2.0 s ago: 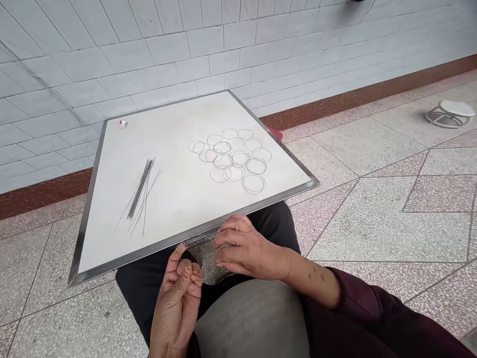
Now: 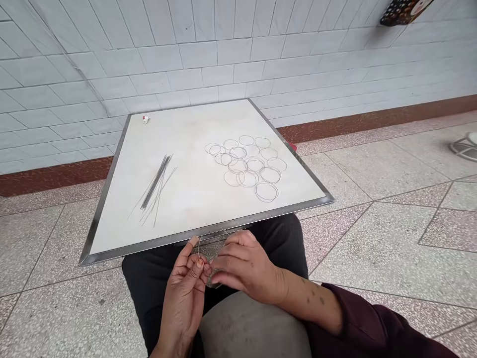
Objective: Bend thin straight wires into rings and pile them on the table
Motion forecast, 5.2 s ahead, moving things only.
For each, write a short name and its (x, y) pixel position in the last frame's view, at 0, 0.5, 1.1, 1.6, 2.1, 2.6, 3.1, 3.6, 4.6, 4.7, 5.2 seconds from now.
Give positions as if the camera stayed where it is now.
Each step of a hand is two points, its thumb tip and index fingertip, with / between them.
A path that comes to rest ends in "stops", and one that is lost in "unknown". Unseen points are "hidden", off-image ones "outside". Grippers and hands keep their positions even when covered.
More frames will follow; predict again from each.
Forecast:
thin wire ring: (218, 259) (226, 272) (221, 264) (216, 272) (219, 280) (220, 283) (221, 278) (220, 278) (221, 283) (220, 283) (219, 260)
left hand: (203, 259)/(194, 238) (213, 273)/(201, 238) (207, 265)/(203, 241) (209, 262)/(202, 238) (207, 258)/(204, 240) (213, 263)/(208, 240) (207, 260)/(205, 240) (208, 260)/(207, 240) (200, 252)/(226, 250) (199, 252)/(226, 249) (182, 246)/(215, 233)
right hand: (213, 277)/(213, 264) (214, 274)/(213, 273) (215, 264)/(220, 265) (211, 272)/(215, 270) (214, 261)/(214, 264) (218, 266)/(215, 269) (219, 259)/(217, 261) (219, 261)/(217, 263) (215, 265)/(212, 263) (216, 263)/(211, 262) (227, 243)/(223, 241)

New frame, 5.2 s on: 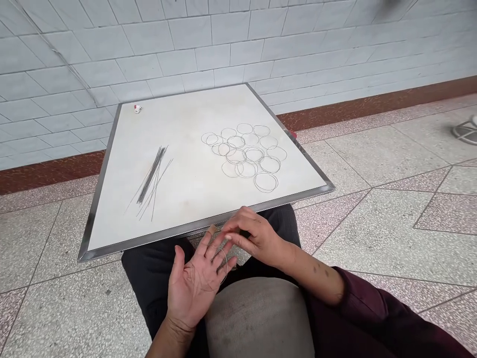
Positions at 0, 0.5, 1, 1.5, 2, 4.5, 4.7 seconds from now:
thin wire ring: (218, 255) (231, 227) (247, 196) (265, 185) (272, 182) (288, 170) (288, 170)
left hand: (179, 241)/(213, 227) (186, 210)/(213, 198) (226, 174)/(243, 172) (248, 166)/(264, 166) (261, 163)/(274, 163) (157, 220)/(158, 216) (142, 223)/(145, 218)
right hand: (226, 237)/(222, 235) (244, 225)/(241, 226) (254, 198)/(258, 209) (271, 189)/(274, 197) (280, 186)/(282, 193) (223, 229)/(218, 231) (189, 205)/(185, 205)

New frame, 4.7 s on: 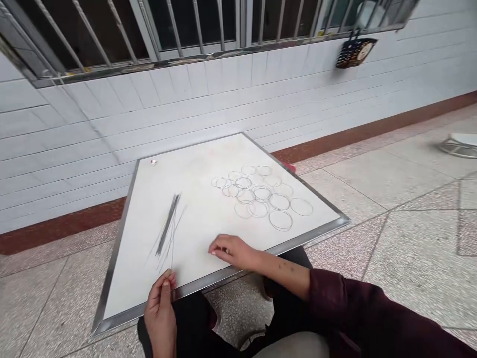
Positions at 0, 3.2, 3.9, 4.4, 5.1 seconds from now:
thin metal wire: hidden hidden (173, 235) (175, 234) (215, 253)
left hand: (167, 278)/(169, 272) (156, 259)/(159, 255) (160, 260)/(157, 257) (154, 261)/(137, 255) (207, 261)/(207, 246)

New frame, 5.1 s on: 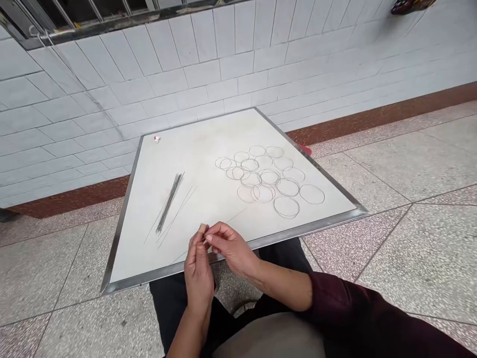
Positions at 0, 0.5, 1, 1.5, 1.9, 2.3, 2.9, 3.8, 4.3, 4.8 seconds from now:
thin metal wire: (209, 237) (220, 245) (219, 251) (221, 246) (220, 249) (219, 256) (227, 266) (238, 311) (244, 319) (257, 320)
left hand: (200, 244)/(201, 228) (203, 248)/(209, 237) (201, 249)/(204, 241) (200, 246)/(203, 240) (196, 250)/(198, 242) (192, 251)/(193, 241) (200, 259)/(202, 256) (187, 285)/(208, 315) unknown
right hand: (206, 237)/(209, 238) (219, 242)/(221, 245) (225, 247)/(224, 248) (237, 239)/(229, 231) (237, 237)/(230, 232) (234, 246)/(227, 241) (259, 245)/(241, 241) (258, 257)/(234, 260) (258, 267)/(243, 267) (257, 291)/(231, 260)

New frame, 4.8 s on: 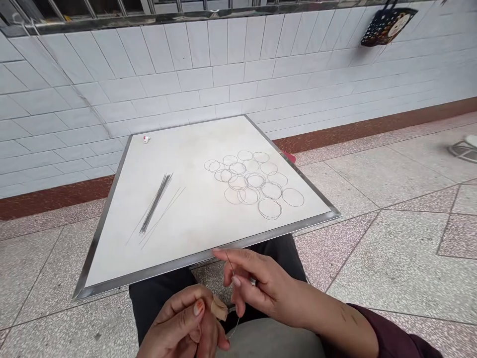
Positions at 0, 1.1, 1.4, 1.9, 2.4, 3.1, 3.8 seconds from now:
thin metal wire: (233, 308) (224, 316) (227, 321) (240, 321) (247, 317) (255, 319) (260, 325)
left hand: (207, 294)/(218, 324) (208, 293)/(219, 316) (211, 300)/(224, 312) (225, 305)/(233, 312) (227, 298)/(235, 299) (236, 295)/(240, 296) (244, 310)/(247, 315)
right hand: (234, 282)/(212, 253) (238, 295)/(201, 285) (238, 294)/(206, 287) (238, 300)/(219, 304) (236, 289)/(225, 294) (243, 286)/(227, 295) (244, 300)/(234, 305)

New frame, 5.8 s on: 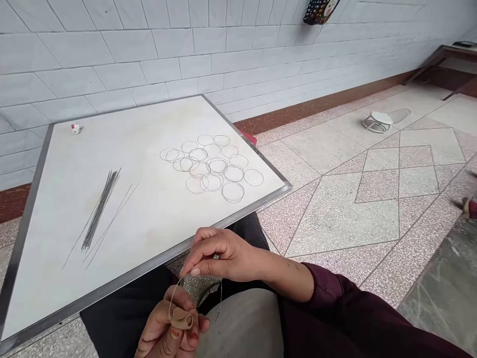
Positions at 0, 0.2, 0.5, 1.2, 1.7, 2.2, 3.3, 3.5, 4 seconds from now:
thin metal wire: (196, 299) (195, 294) (184, 283) (186, 301) (185, 304) (171, 297) (171, 294) stops
right hand: (190, 276)/(181, 276) (189, 269)/(182, 270) (202, 329)/(169, 254) outside/(169, 262) (187, 352)/(167, 271) (182, 334)/(179, 318) (181, 320)/(176, 316) (182, 321)/(176, 317) (185, 312)/(178, 314)

